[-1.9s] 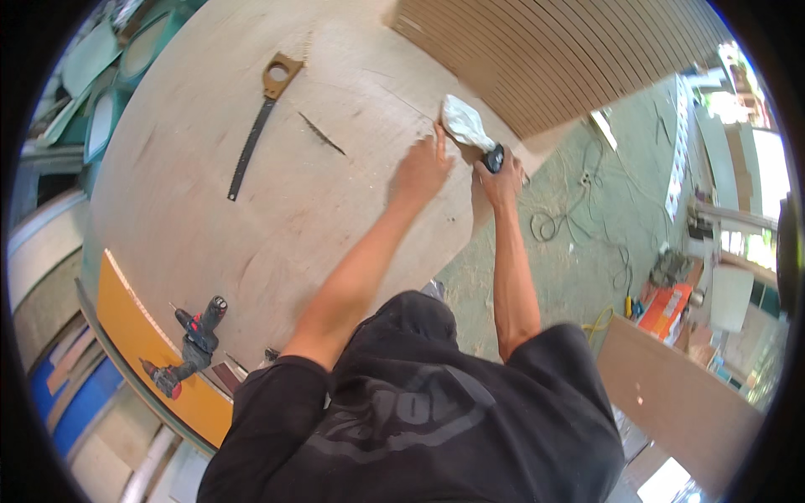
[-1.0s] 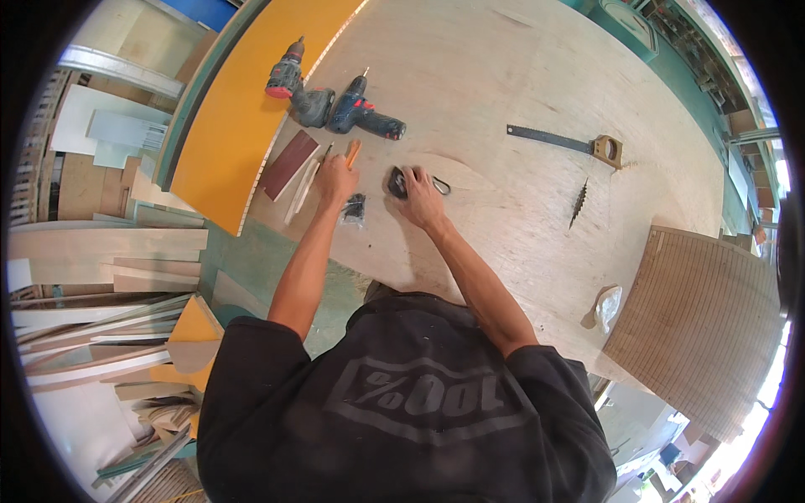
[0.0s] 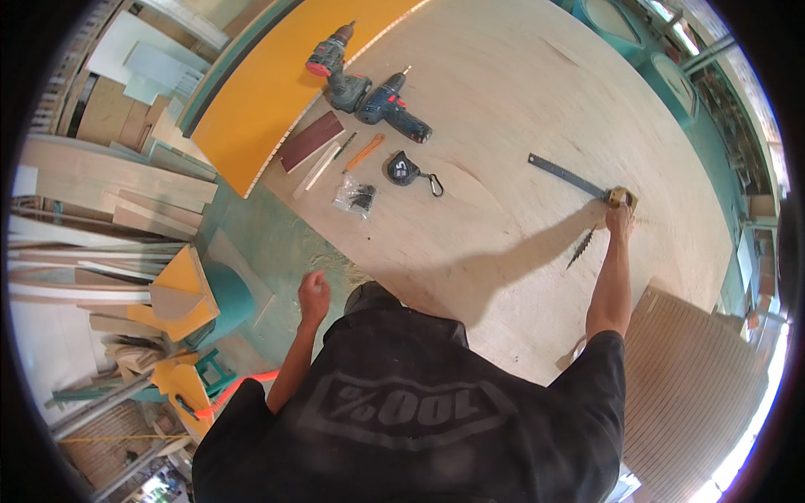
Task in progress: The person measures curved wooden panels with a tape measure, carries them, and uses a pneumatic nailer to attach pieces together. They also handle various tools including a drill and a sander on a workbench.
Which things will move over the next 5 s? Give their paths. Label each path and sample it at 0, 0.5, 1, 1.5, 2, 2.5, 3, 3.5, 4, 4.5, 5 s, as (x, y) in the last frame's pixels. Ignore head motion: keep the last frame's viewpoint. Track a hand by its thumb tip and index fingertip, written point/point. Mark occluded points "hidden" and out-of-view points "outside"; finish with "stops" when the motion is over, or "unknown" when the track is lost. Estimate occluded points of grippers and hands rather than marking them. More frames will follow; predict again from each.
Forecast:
hand saw with wooden handle: (587, 187) (483, 108) (453, 91) stops
crumpled white bag: (585, 354) (585, 354) (585, 354) (584, 354) (563, 159) (404, 50) (389, 63) stops
left hand: (325, 282)/(324, 274) (326, 317)/(328, 318) (314, 300)/(311, 299) (346, 258)/(348, 262) (327, 287)/(327, 289) (332, 317)/(326, 320) (332, 288)/(334, 291) (340, 277)/(338, 273) (340, 269)/(337, 267) (370, 282)/(368, 280) (541, 401)/(534, 392)
right hand: (611, 207)/(616, 202) (492, 133)/(498, 138) (495, 224)/(494, 216) (563, 364)/(573, 366) (568, 175)/(565, 175) (403, 55)/(412, 56) (449, 278)/(444, 289) (443, 345)/(439, 348) (409, 372)/(407, 377) (413, 399)/(402, 399) (415, 443)/(413, 440)

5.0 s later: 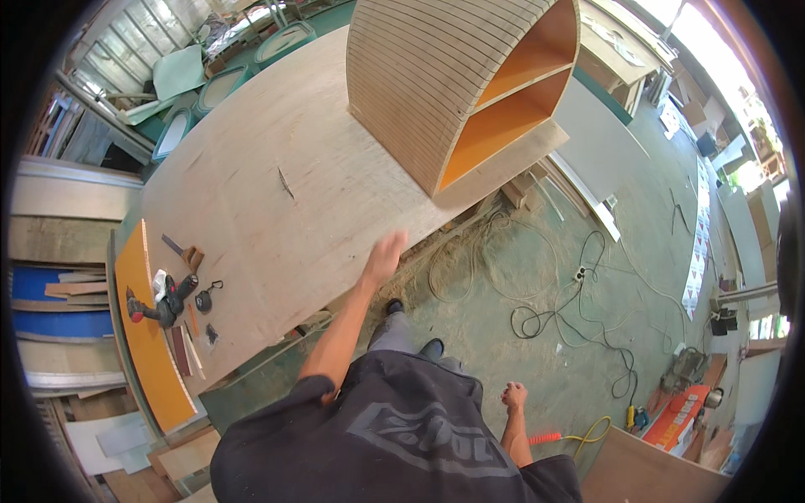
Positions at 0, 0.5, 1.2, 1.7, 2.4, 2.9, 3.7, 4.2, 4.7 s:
curved wooden shelf unit with orange interior: (459, 82) (468, 67) (456, 57) (447, 67) (464, 83) (474, 98) (473, 92) stops
left hand: (405, 235)/(402, 241) (411, 91)/(387, 91) (416, 162)/(418, 166) (431, 145)/(407, 143) (422, 139)/(408, 145) (416, 148)/(404, 156) (424, 144)/(411, 151) (422, 148)/(409, 154) (424, 152)/(409, 148)
right hand: (509, 383)/(506, 384) (524, 354)/(521, 358) (566, 99)/(572, 87) (547, 85)/(544, 79) (547, 83)/(542, 76) (557, 92)/(551, 85) stops

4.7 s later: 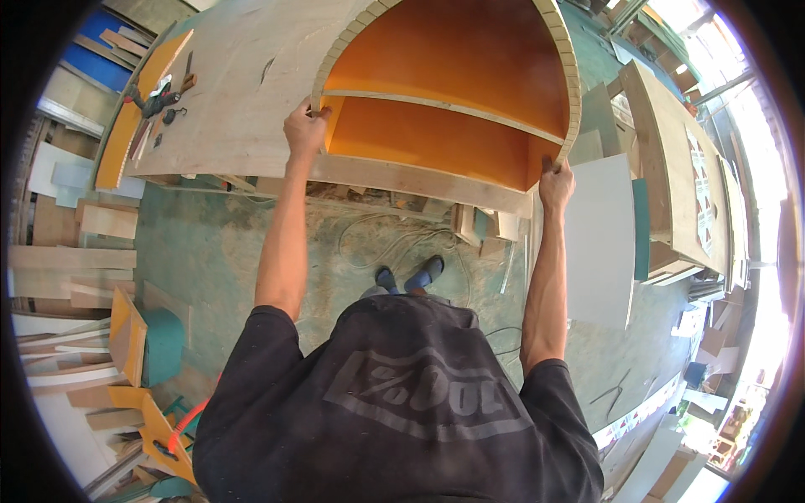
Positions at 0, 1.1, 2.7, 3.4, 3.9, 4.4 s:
curved wooden shelf unit with orange interior: (450, 91) (482, 90) (480, 121) (390, 98) (385, 96) (392, 106)
left hand: (327, 108)/(322, 98) (309, 197)/(300, 195) (327, 151)/(312, 163) (310, 153)/(283, 178) stops
right hand: (548, 157)/(551, 154) (551, 160)/(557, 159) (548, 208)/(553, 205) (464, 314)/(464, 318) (457, 328)/(456, 332) (467, 317)/(467, 319)

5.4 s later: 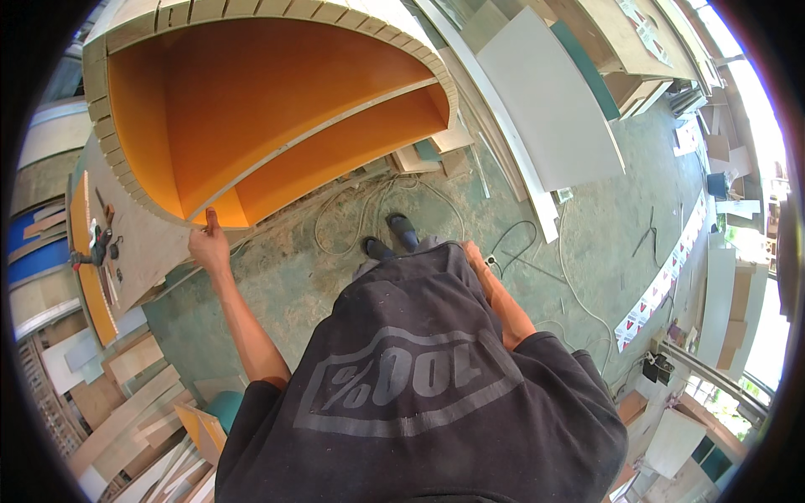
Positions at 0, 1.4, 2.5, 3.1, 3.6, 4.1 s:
curved wooden shelf unit with orange interior: (267, 107) (247, 90) stops
left hand: (213, 206)/(212, 236) (377, 339)/(381, 342) (360, 388)/(365, 385) (360, 402)/(367, 401) (273, 417)/(275, 413) (213, 392)/(215, 390)
right hand: (449, 248)/(453, 251) (436, 221)/(436, 219) (366, 267)/(373, 262) (279, 344)/(281, 338) (234, 336)/(237, 332) (188, 305)/(194, 306)

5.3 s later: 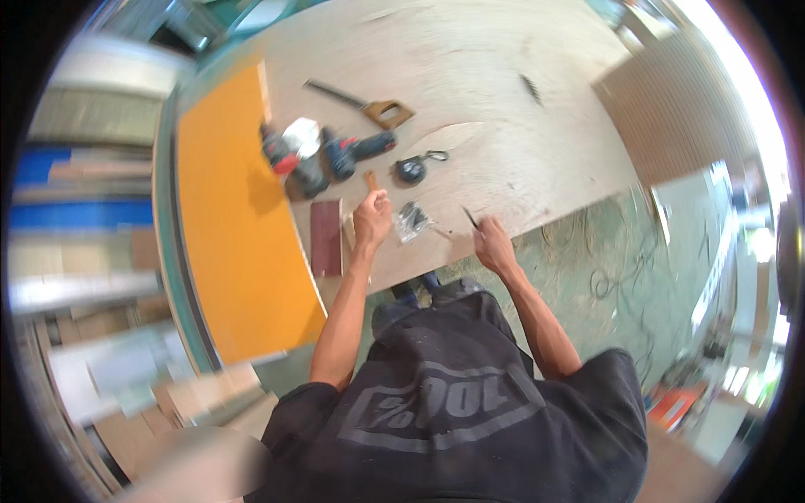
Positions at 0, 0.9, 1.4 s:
black tape measure: (410, 170) (612, 282) (655, 267)
dark pencil: (472, 219) (611, 328) (659, 269)
left hand: (388, 203)/(380, 193) (613, 267)/(609, 270) (661, 258)/(656, 241)
right hand: (477, 234)/(481, 231) (605, 329)/(599, 328) (657, 264)/(647, 262)

